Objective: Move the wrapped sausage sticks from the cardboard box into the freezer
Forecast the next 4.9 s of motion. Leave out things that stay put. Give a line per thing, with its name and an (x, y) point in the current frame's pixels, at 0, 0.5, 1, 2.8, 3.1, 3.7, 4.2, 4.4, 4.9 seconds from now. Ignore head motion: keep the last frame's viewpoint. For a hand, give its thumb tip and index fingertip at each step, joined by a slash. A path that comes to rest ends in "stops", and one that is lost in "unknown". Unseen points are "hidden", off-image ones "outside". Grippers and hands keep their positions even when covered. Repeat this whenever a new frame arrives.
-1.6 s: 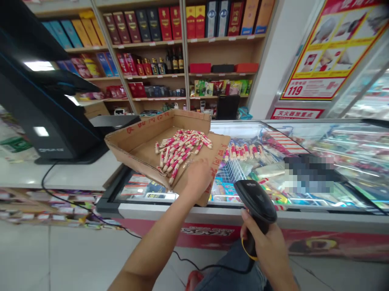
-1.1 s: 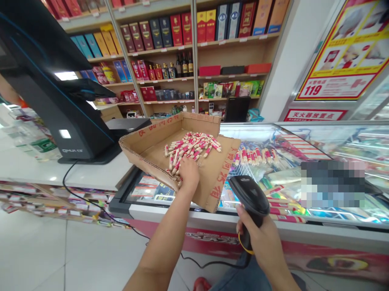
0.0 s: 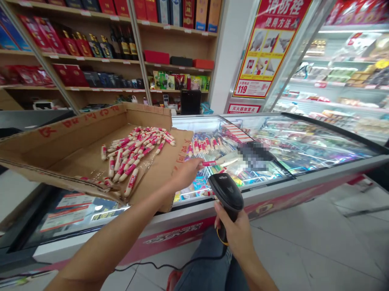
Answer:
black handheld barcode scanner: (227, 195) (227, 197) (225, 195) (229, 196) (223, 194) (213, 190) (207, 189) (209, 190) (216, 193)
sausage stick with pink label: (208, 164) (208, 171) (209, 171) (216, 174) hidden hidden hidden hidden hidden
sausage stick with pink label: hidden hidden hidden hidden hidden (163, 149) (165, 156) (162, 159) (158, 162)
left hand: (202, 166)/(204, 166) (203, 173)/(204, 176) (205, 173)/(206, 175) unknown
right hand: (215, 202)/(216, 208) (215, 204)/(216, 213) (214, 202)/(214, 211) (217, 203)/(217, 209) (211, 202)/(212, 210) (201, 199)/(203, 205) (194, 198)/(199, 213) (195, 199)/(200, 214) (203, 202)/(204, 204)

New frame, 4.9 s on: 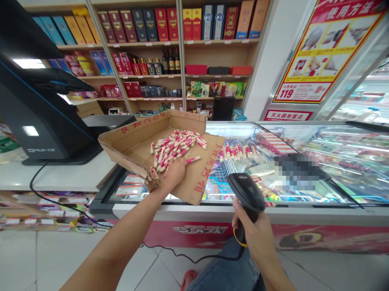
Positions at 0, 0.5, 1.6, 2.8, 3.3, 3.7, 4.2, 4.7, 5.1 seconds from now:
black handheld barcode scanner: (247, 196) (248, 193) (252, 195) (250, 195) (248, 194) (251, 198) (266, 202) (269, 204) (252, 199)
sausage stick with pink label: (191, 160) (184, 160) (230, 168) (233, 172) (233, 172) (232, 170) (244, 171) (244, 172) hidden
left hand: (182, 163)/(185, 163) (177, 162)/(178, 163) (224, 169)/(223, 173) (223, 173)/(224, 176) (224, 173)/(223, 177) (226, 172)/(223, 175) (239, 173)/(236, 173) (240, 174)/(235, 174) (209, 170)/(205, 168)
right hand: (233, 200)/(233, 204) (234, 199)/(234, 207) (239, 198)/(237, 202) (237, 199)/(235, 199) (235, 199)/(235, 204) (238, 202)/(240, 210) (253, 205)/(251, 211) (255, 206)/(254, 213) (238, 204)/(239, 217)

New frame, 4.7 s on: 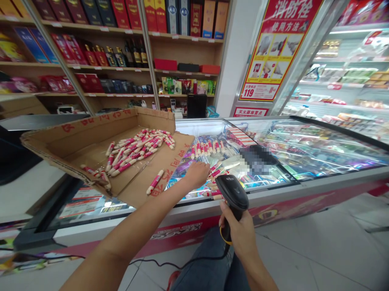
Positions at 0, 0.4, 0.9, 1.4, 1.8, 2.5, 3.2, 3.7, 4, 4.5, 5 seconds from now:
black handheld barcode scanner: (233, 196) (218, 194) (195, 195) (209, 192) (227, 190) (222, 191) (223, 191) (223, 190) (223, 191) (223, 192) (206, 187)
sausage stick with pink label: (155, 182) (156, 182) (156, 181) (182, 165) (209, 164) (208, 168) (208, 168) (206, 165) (207, 167) (208, 168) hidden
left hand: (210, 171)/(206, 171) (179, 171)/(176, 169) (155, 186)/(152, 189) (177, 168)/(176, 171) (205, 165)/(205, 168) (203, 168)/(204, 172) (203, 167)/(203, 172) (202, 168)/(201, 170) (204, 169)/(202, 171) (204, 173)/(203, 173) (173, 161)/(174, 160)
right hand: (221, 201)/(221, 207) (205, 202)/(208, 214) (183, 205)/(188, 211) (198, 201)/(201, 208) (216, 196)/(214, 198) (211, 196)/(209, 199) (212, 195)/(210, 199) (211, 195)/(211, 200) (211, 196)/(211, 199) (210, 196)/(212, 200) (192, 194)/(198, 205)

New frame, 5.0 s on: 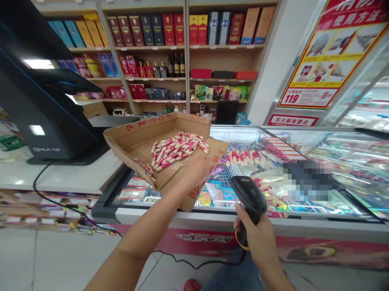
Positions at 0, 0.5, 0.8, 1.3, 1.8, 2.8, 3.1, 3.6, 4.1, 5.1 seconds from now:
black handheld barcode scanner: (249, 198) (224, 187) (223, 187) (226, 187) (256, 195) (265, 208) (265, 207) (264, 206) (274, 211) (248, 207)
sausage stick with pink label: hidden hidden (186, 155) (185, 151) (223, 152) (248, 176) (247, 175) (247, 173) (237, 174) (236, 180)
left hand: (209, 164)/(210, 163) (181, 157)/(182, 158) (179, 157)/(180, 158) (182, 156)/(185, 155) (223, 158)/(219, 160) (241, 175)/(238, 181) (241, 174)/(237, 181) (240, 172)/(236, 179) (232, 178)/(229, 178) (196, 175)/(193, 176)
right hand: (235, 202)/(238, 215) (212, 194)/(215, 203) (211, 192)/(214, 206) (214, 192)/(216, 203) (243, 200)/(243, 208) (252, 210)/(249, 220) (252, 208)/(247, 213) (251, 208)/(246, 209) (261, 213)/(257, 221) (233, 212)/(236, 220)

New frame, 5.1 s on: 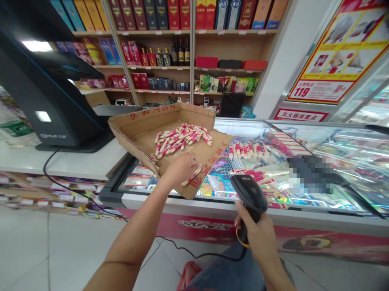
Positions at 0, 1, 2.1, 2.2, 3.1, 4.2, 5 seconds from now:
black handheld barcode scanner: (249, 196) (233, 203) (266, 201) (263, 201) (259, 196) (270, 198) (263, 193)
sausage stick with pink label: (193, 175) (192, 165) (243, 164) (243, 165) (241, 167) (239, 164) hidden
left hand: (199, 165)/(196, 166) (190, 166)/(189, 174) (242, 163)/(235, 169) (241, 164)/(234, 170) (239, 165)/(235, 171) (237, 166)/(234, 166) (206, 142)/(204, 144)
right hand: (235, 201)/(236, 209) (220, 212)/(222, 217) (252, 203)/(248, 212) (250, 202)/(246, 211) (246, 198)/(243, 199) (257, 199)/(253, 204) (249, 196)/(246, 206)

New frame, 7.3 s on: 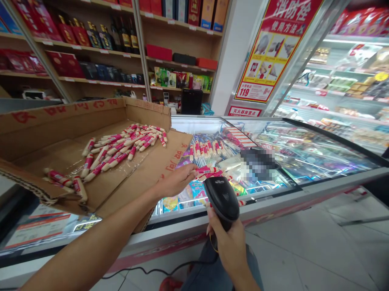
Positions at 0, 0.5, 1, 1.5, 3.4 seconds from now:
sausage stick with pink label: (204, 170) (204, 170) (203, 170) (194, 165) hidden
left hand: (199, 171)/(199, 175) (200, 172)/(199, 176) (198, 171)/(198, 176) (191, 168)/(189, 170) (176, 150)/(173, 158)

